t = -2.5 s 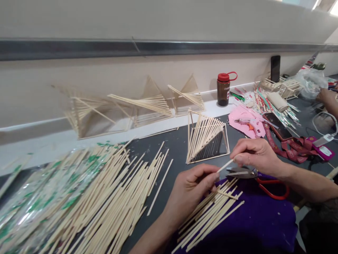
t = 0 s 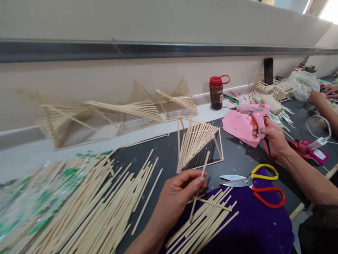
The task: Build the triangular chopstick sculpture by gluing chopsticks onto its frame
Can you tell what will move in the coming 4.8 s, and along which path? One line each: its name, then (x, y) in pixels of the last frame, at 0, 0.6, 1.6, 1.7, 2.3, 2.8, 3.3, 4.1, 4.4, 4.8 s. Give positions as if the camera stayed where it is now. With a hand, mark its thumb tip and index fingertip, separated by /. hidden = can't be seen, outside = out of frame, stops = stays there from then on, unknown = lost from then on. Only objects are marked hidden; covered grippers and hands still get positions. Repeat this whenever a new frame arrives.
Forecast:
pink hot glue gun: (256, 114) (234, 138) (236, 142) (237, 142) (237, 141) (237, 142) (239, 141) (237, 144) stops
left hand: (206, 177)/(206, 176) (196, 170)/(201, 169) (200, 174)/(207, 173) (200, 173)/(207, 173) (200, 174)/(207, 173) (200, 173)/(208, 172) (200, 172)/(208, 173) (200, 171)/(208, 172) (201, 172)/(208, 172) (203, 173)/(209, 174)
right hand: (260, 130)/(258, 122) (239, 154)/(231, 153) (241, 157)/(241, 161) (240, 158)/(241, 161) (240, 156)/(240, 160) (239, 157)/(240, 162) (241, 157)/(239, 161) (238, 154)/(232, 162) (239, 154)/(237, 165) (241, 154)/(244, 168)

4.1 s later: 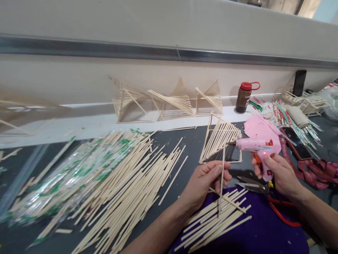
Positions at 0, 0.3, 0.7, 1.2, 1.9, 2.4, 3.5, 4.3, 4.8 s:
pink hot glue gun: (262, 147) (263, 147) (263, 148) (263, 148) (263, 149) (263, 147) (242, 130) stops
short wooden chopstick: (222, 178) (222, 178) (224, 179) (224, 179) (224, 179) (223, 179) (208, 163) (208, 165) (209, 166)
left hand: (225, 165)/(230, 168) (226, 165)/(230, 168) (227, 166)/(231, 170) (227, 167)/(232, 170) (227, 167)/(232, 170) (227, 165)/(231, 168) (209, 153)/(213, 155) (210, 155)/(215, 157) (211, 155)/(216, 158)
right hand: (263, 157)/(253, 164) (264, 157)/(259, 168) (265, 157)/(264, 172) (265, 159)/(263, 173) (264, 159)/(263, 173) (266, 154)/(254, 161) (241, 137)/(233, 142) (242, 141)/(244, 160) (242, 141)/(246, 161)

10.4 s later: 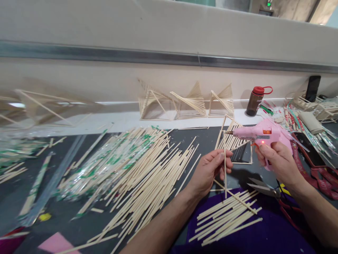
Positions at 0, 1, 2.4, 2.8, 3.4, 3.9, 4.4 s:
pink hot glue gun: (260, 134) (261, 134) (256, 135) (257, 135) (289, 138) (280, 141) hidden
short wooden chopstick: (225, 164) (225, 165) (223, 162) (225, 162) (225, 159) (215, 142) (219, 145)
left hand: (227, 153)/(232, 156) (227, 153)/(232, 157) (225, 151)/(229, 155) (227, 153)/(230, 156) (228, 152)/(228, 153) (220, 135)/(220, 136) (224, 136)/(225, 138)
right hand: (258, 145)/(263, 163) (259, 144)/(264, 164) (256, 141)/(259, 160) (256, 142)/(259, 159) (288, 138)/(288, 142) (284, 145)/(291, 153) (237, 118)/(234, 121)

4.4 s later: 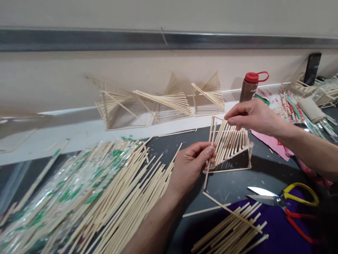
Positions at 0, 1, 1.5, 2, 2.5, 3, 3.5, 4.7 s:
short wooden chopstick: (210, 158) (216, 142) (214, 140) (212, 142) (217, 141) (215, 142) (214, 143) (211, 140)
long wooden chopstick: hidden hidden hidden hidden (201, 134) (205, 138) (251, 189) (247, 205)
left hand: (215, 147)/(217, 146) (208, 163)/(208, 162) (207, 163)/(208, 161) (204, 163)/(207, 160) (201, 158)/(202, 156) (201, 160)/(204, 158) (221, 201)/(226, 203) (210, 136)/(211, 134)
right hand: (229, 121)/(226, 125) (222, 117)/(224, 119) (221, 117)/(222, 120) (219, 116)/(220, 119) (229, 114)/(227, 112) (224, 117)/(223, 119) (222, 118)/(222, 119) (216, 112)/(217, 114)

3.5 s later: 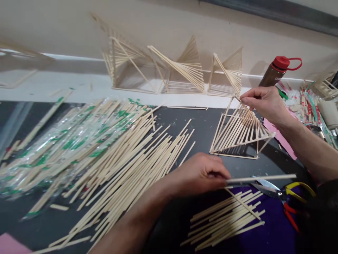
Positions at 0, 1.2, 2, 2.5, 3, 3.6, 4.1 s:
long wooden chopstick: (259, 179) (249, 192) stops
left hand: (227, 183)/(232, 186) (226, 116)/(226, 115) (228, 127)/(229, 124) (226, 131)/(226, 126) (225, 133)/(226, 127) (223, 138)/(224, 132) (223, 137)/(222, 131)
right hand: (243, 100)/(241, 102) (240, 90)/(239, 94) (241, 93)/(241, 96) (240, 94)/(242, 97) (241, 94)/(241, 97) (239, 94)/(240, 98) (239, 94)/(238, 97)

